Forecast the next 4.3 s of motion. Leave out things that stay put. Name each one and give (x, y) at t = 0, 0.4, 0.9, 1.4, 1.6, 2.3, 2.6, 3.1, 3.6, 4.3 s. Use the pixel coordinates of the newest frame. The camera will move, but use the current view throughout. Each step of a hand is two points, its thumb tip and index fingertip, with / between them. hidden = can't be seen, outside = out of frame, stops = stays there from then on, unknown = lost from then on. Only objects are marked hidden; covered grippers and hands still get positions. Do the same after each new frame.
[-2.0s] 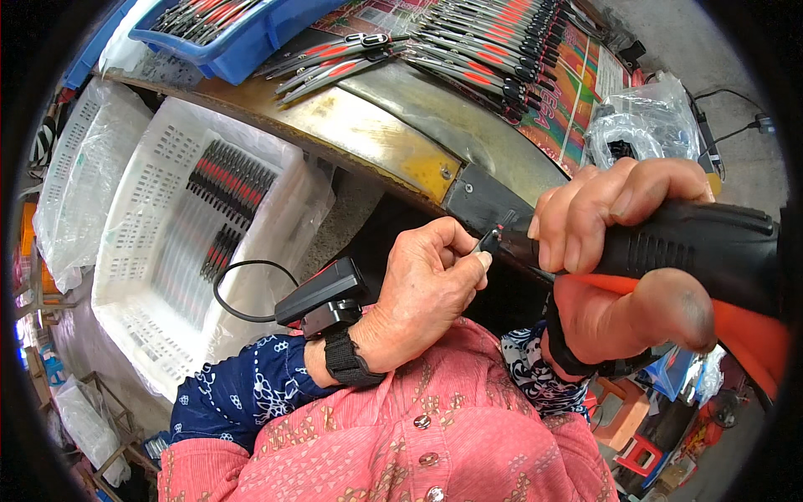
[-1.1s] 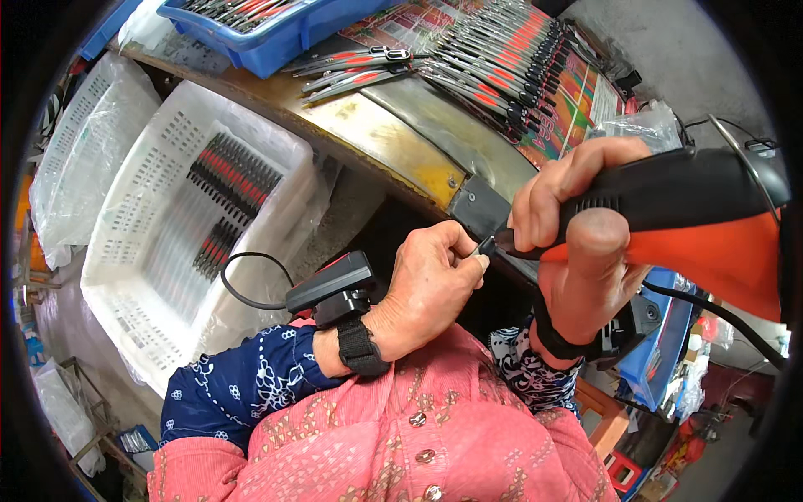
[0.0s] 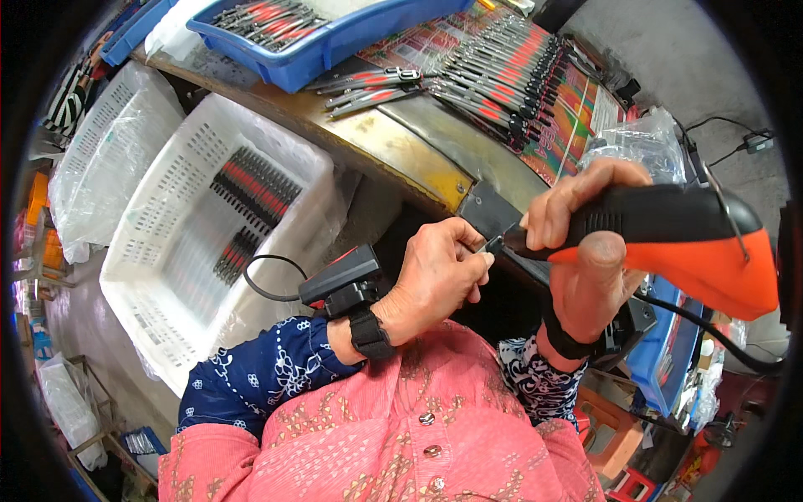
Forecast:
black and orange electric screwdriver: (659, 236) (686, 301) (686, 289) (686, 283) (688, 281) (685, 289) hidden hidden hidden (657, 280)
grey and red drawing compass: (479, 255) (421, 193) (393, 105) (384, 110) stops
grey and red drawing compass: hidden hidden hidden hidden hidden (497, 125) (498, 193) (480, 263) stops
left hand: (487, 259)/(481, 258) (436, 195)/(436, 177) (398, 116)/(402, 100) (486, 131)/(498, 112) (489, 131)/(503, 115) (514, 129)/(524, 110) (507, 204)/(507, 186) (490, 261)/(484, 259) (495, 254)/(489, 264) (497, 256)/(490, 266)
right hand: (588, 225)/(588, 167) (661, 329)/(655, 238) (683, 312)/(649, 242) (655, 299)/(653, 239) (688, 296)/(649, 241) (667, 310)/(659, 245) unknown

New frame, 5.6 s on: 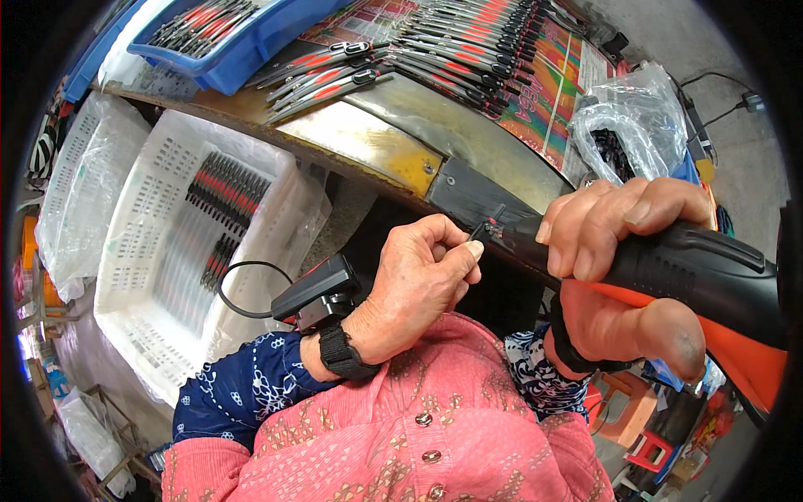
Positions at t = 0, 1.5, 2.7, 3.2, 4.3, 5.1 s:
black and orange electric screwdriver: (678, 276) (668, 266) (654, 218) (700, 279) (619, 203) (647, 209)
grey and red drawing compass: (469, 245) (470, 242) (468, 242) (430, 228) hidden hidden
bunch of grey and red drawing compasses: (320, 74) (320, 74) (320, 74) (320, 74) (329, 40) (359, 69)
left hand: (481, 243)/(473, 254) (483, 243)/(474, 255) (476, 247)/(468, 259) (447, 227)/(440, 229) (387, 88)/(361, 66) (370, 86)/(343, 70)
right hand: (676, 411)/(642, 215) (691, 403)/(634, 192) (682, 251)/(580, 143) (731, 341)/(669, 200) (665, 203)/(605, 156) (650, 221)/(596, 167)

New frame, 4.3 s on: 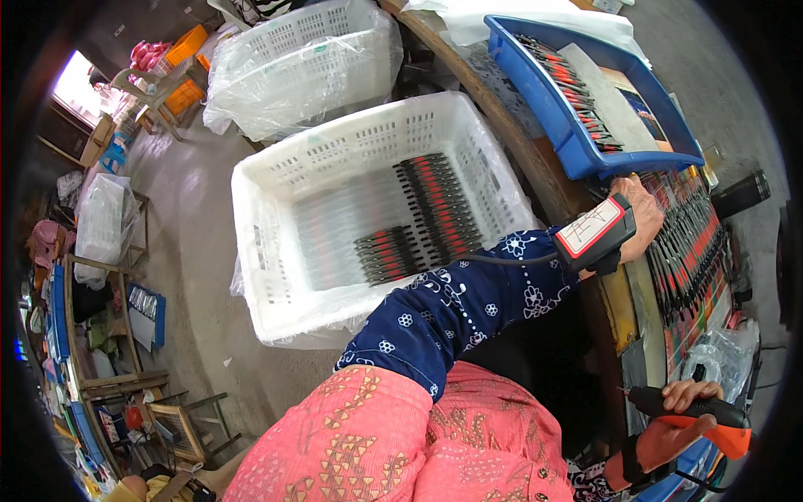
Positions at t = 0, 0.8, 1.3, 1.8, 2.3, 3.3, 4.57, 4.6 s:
black and orange electric screwdriver: (696, 412) (705, 420) (698, 417) (689, 397) (689, 390) (677, 392) stops
bunch of grey and red drawing compasses: (624, 191) (631, 231) (638, 249) (386, 185) (372, 209) (367, 199) (371, 194) (371, 194)
left hand: (628, 254)/(625, 225) (624, 246)/(618, 220) (627, 268)/(639, 239) (390, 202)/(389, 184) (372, 220)/(375, 204) (363, 226)/(363, 217) (373, 224)/(379, 221) (373, 224)/(379, 221)
right hand: (713, 420)/(703, 386) (706, 424)/(698, 389) (712, 428)/(699, 391) (716, 406)/(700, 376) (718, 396)/(702, 372) (711, 375)/(702, 376) (709, 373)/(701, 366) (709, 373)/(701, 366)

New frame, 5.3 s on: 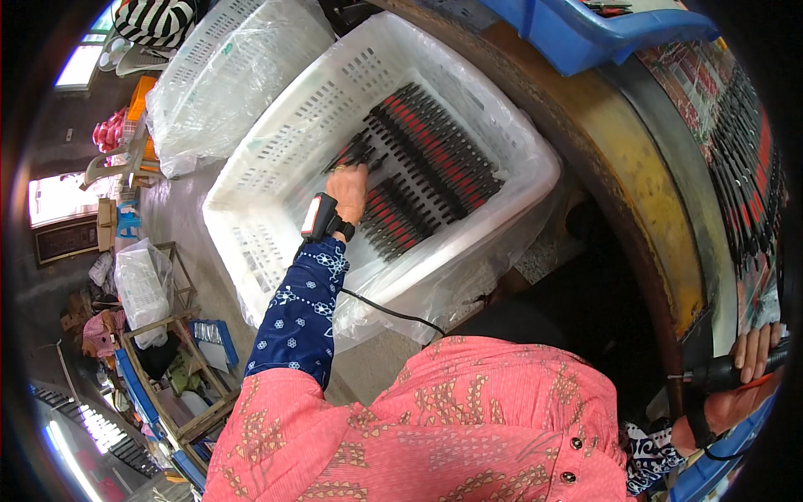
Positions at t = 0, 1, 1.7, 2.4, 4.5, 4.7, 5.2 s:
left hand: (361, 176)/(361, 176) (353, 176)/(356, 170) (352, 176)/(355, 172) (357, 177)/(362, 173) (363, 175)/(365, 167) (362, 172)/(363, 168) (349, 162)/(345, 154)

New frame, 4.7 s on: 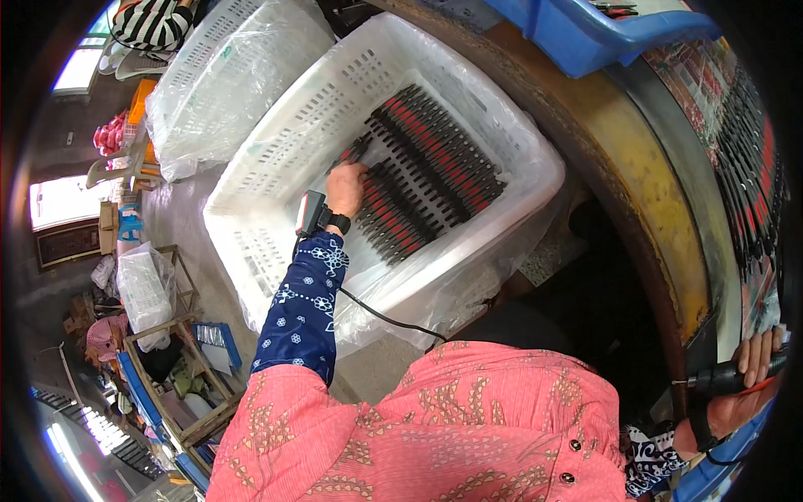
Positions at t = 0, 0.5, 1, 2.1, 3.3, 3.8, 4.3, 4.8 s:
bunch of grey and red drawing compasses: (354, 162) (355, 163) (357, 167) (360, 173) (361, 177) (394, 185) stops
left hand: (364, 175)/(366, 170) (351, 164)/(347, 156) (358, 171)/(357, 163) (346, 161)/(347, 156) (354, 164)/(355, 161) (384, 130)/(386, 122) (703, 212)/(722, 209) (753, 229)/(762, 225)

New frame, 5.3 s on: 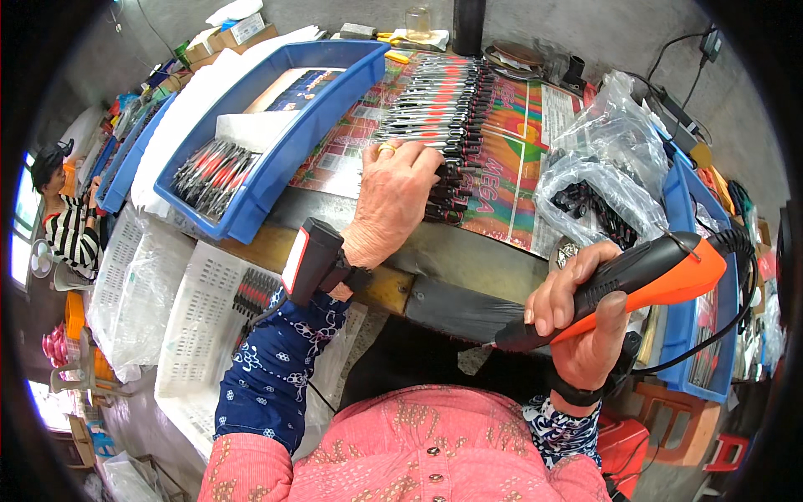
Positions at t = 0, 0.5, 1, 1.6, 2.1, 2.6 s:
black and orange electric screwdriver: (621, 289) (630, 321) (599, 369) (561, 366) (541, 359) (530, 358)
grey and red drawing compass: (417, 211) (415, 247) (423, 342) (437, 341) stops
left hand: (429, 175)/(437, 159) (430, 259)/(429, 237) (428, 339)/(435, 329) (446, 337)/(445, 335) stops
right hand: (624, 301)/(583, 267) (619, 347)/(589, 281) (604, 418)/(565, 290) (559, 420)/(523, 285) (539, 426)/(513, 288) (514, 421)/(504, 291)

